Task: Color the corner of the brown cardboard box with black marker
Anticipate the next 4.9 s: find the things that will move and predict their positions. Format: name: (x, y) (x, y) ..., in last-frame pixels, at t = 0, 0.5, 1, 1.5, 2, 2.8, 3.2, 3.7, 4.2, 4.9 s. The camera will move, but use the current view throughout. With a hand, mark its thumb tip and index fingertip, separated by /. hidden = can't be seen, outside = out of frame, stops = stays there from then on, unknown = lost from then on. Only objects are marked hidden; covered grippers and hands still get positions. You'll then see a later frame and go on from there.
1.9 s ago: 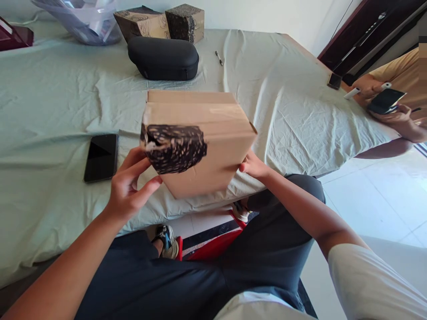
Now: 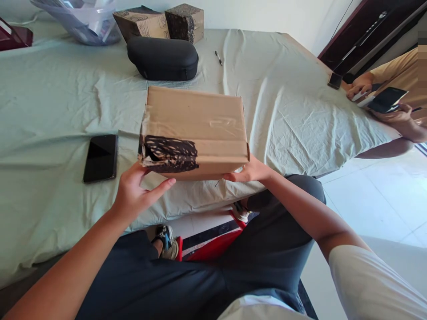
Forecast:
brown cardboard box with black-colored corner: (195, 135) (194, 144) (177, 151) (178, 151) (182, 147) (182, 145) (182, 145) (183, 144) (183, 145) (180, 155)
left hand: (172, 179)/(165, 170) (168, 184)/(165, 156) (164, 179)/(156, 154) (164, 178)/(157, 158) (139, 151)/(139, 147) (121, 147)/(89, 147) (95, 143)/(75, 147) (121, 151)/(87, 149) (137, 143)/(112, 133) (156, 170)/(161, 141)

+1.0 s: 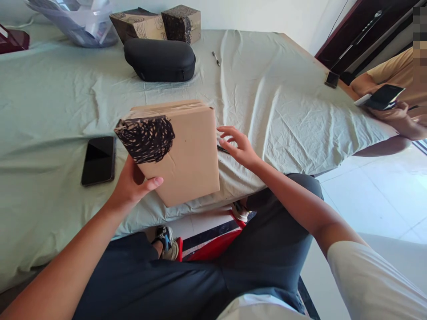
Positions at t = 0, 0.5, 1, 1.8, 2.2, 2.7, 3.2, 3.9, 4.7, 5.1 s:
brown cardboard box with black-colored corner: (175, 151) (176, 151) (179, 148) (180, 146) (180, 145) (180, 144) (181, 146) (178, 156) (180, 154) (180, 153)
left hand: (162, 180)/(154, 155) (162, 178)/(155, 159) (136, 153)/(137, 148) (120, 148)/(88, 149) (93, 145)/(73, 150) (119, 153)/(85, 151) (135, 144)/(110, 134) (154, 171)/(159, 142) (119, 152)/(87, 149) (130, 147)/(107, 136)
right hand: (218, 141)/(212, 132) (207, 147)/(206, 141) (205, 177)/(198, 131) (205, 175)/(199, 130) (205, 172)/(201, 129) (205, 172)/(201, 131) (205, 170)/(202, 132) (213, 155)/(198, 139) (209, 158)/(197, 139) (209, 157)/(199, 139)

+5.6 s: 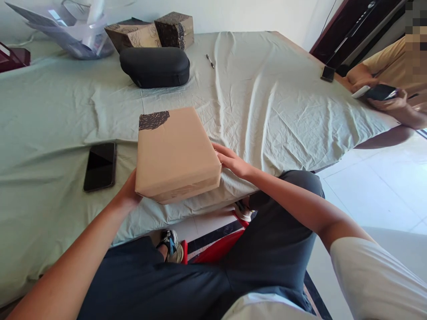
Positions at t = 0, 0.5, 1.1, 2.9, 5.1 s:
brown cardboard box with black-colored corner: (177, 155) (176, 158) (169, 149) (183, 149) (176, 154)
left hand: (157, 163)/(160, 159) (151, 166)/(157, 156) (158, 177)/(154, 154) (135, 159)/(162, 168) unknown
right hand: (207, 153)/(198, 145) (208, 152)/(198, 146) (208, 153)/(204, 142) (217, 153)/(209, 141) (215, 177)/(204, 132)

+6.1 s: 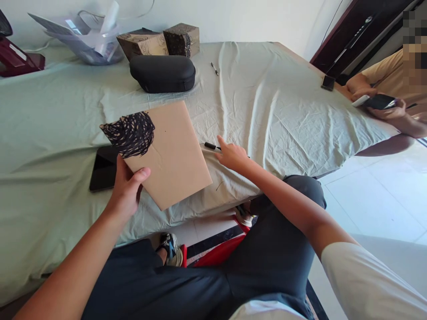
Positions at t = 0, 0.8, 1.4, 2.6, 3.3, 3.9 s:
brown cardboard box with black-colored corner: (163, 153) (190, 158) (190, 167) (187, 166) (146, 146) (147, 146)
black marker pen: (225, 150) (278, 164) (232, 168) (221, 188) (228, 150) (218, 150)
left hand: (151, 167)/(139, 153) (192, 203)/(164, 162) (182, 190)/(167, 164) (178, 185)/(167, 162) (153, 179)/(124, 155) (154, 178)/(124, 154)
right hand: (218, 154)/(217, 138) (232, 149)/(230, 148) (204, 160)/(200, 156) (189, 177)/(187, 180) (227, 153)/(224, 148) (220, 152)/(216, 149)

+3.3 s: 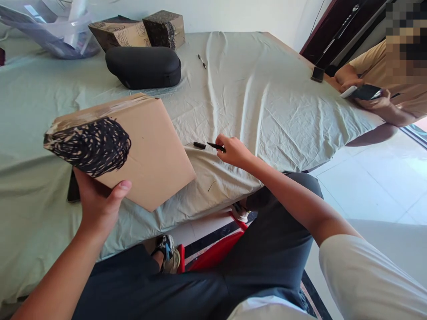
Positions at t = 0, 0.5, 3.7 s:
brown cardboard box with black-colored corner: (127, 149) (128, 148) (168, 142)
black marker pen: (220, 148) (209, 148) hidden
left hand: (138, 185)/(102, 160) (139, 184)/(102, 159) (137, 208)/(140, 165)

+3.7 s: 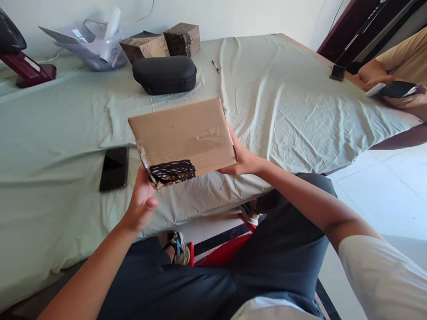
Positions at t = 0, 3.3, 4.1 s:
brown cardboard box with black-colored corner: (185, 142) (182, 156) (171, 139)
left hand: (158, 200)/(160, 162) (154, 164)/(165, 162) unknown

